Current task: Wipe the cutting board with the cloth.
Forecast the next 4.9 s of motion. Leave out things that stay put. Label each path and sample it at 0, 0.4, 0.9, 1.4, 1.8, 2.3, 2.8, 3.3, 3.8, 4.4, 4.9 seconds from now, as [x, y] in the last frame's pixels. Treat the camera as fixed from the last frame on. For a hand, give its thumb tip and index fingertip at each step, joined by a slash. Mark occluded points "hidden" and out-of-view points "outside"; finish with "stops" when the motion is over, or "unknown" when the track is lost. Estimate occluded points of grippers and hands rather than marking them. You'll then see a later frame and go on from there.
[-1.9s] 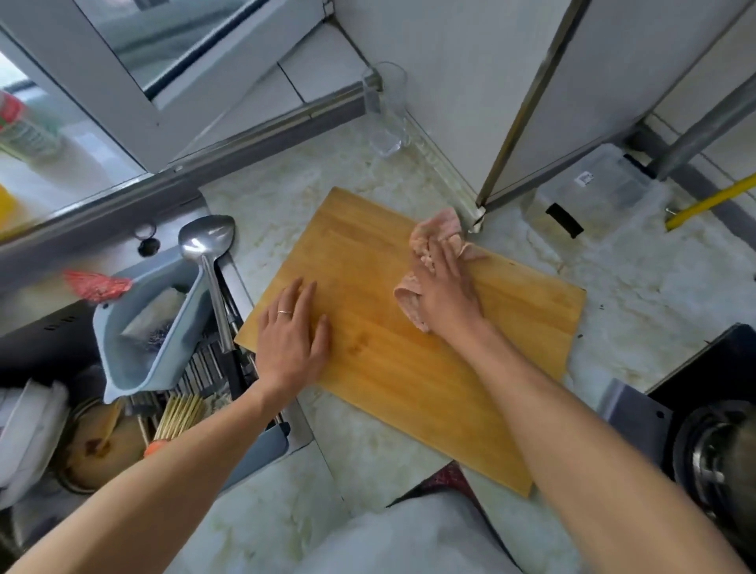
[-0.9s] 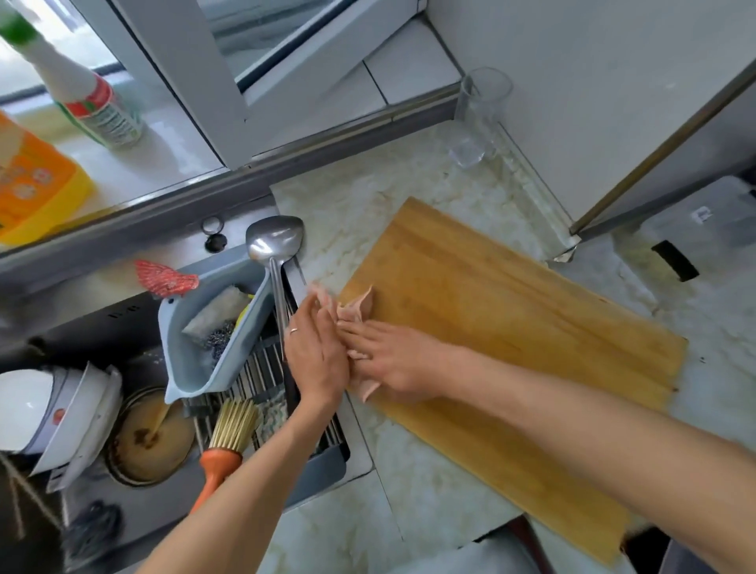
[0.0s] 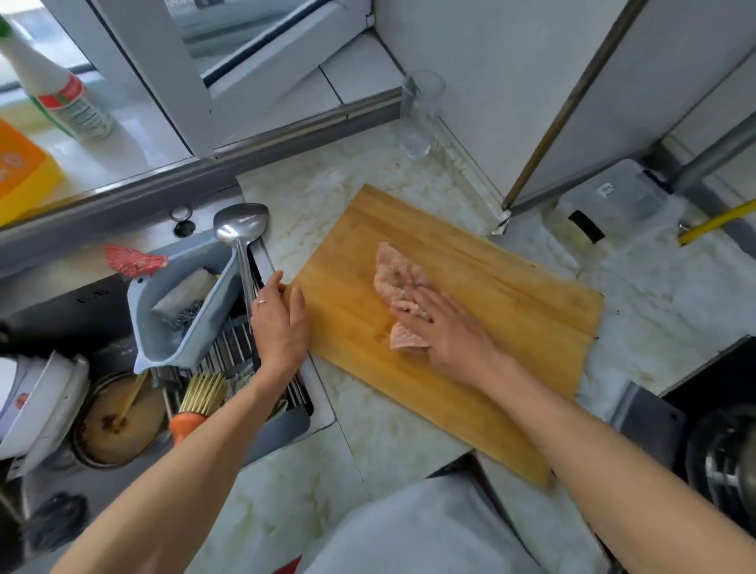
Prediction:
pink cloth: [402, 293] [420, 384] [348, 378] [322, 434] [320, 467] [306, 359] [296, 265] [351, 186] [343, 179] [419, 191] [486, 231]
left hand: [295, 288]/[281, 274] [309, 378]/[291, 345] [297, 431]/[292, 398] [296, 424]/[298, 391] [297, 435]/[310, 422] [288, 352]/[285, 332] [323, 286]/[311, 264] [351, 199]/[353, 197] [346, 189]/[353, 188] [428, 203]/[433, 202] [498, 252]/[517, 245]
right hand: [416, 334]/[394, 303] [436, 426]/[408, 393] [321, 452]/[320, 395] [304, 504]/[297, 442] [314, 480]/[303, 439] [346, 376]/[357, 360] [405, 270]/[414, 254] [375, 281]/[381, 234] [415, 276]/[413, 230] [500, 298]/[499, 259] [540, 328]/[545, 293]

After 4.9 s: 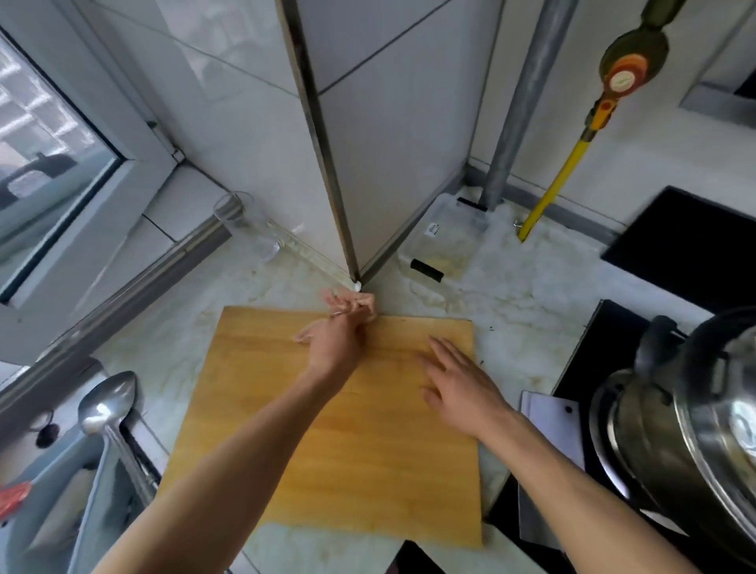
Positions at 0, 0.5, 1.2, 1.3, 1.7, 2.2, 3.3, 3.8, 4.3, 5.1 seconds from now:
pink cloth: [345, 310] [464, 314] [496, 316] [518, 347] [517, 376] [511, 389] [525, 557] outside outside outside
cleaver with black handle: [552, 456] [552, 456] [552, 456] [552, 456] outside [575, 573] outside outside [574, 500] [572, 508]
left hand: [363, 325]/[378, 309] [474, 324]/[483, 319] [492, 339]/[518, 311] [501, 365]/[539, 335] [492, 401]/[534, 376] [491, 421]/[525, 398] outside outside outside outside
right hand: [423, 383]/[418, 344] [477, 415]/[473, 362] [553, 474]/[567, 426] [554, 484]/[570, 432] [560, 557]/[590, 493] outside outside outside [584, 554]/[599, 548] outside/[472, 533]

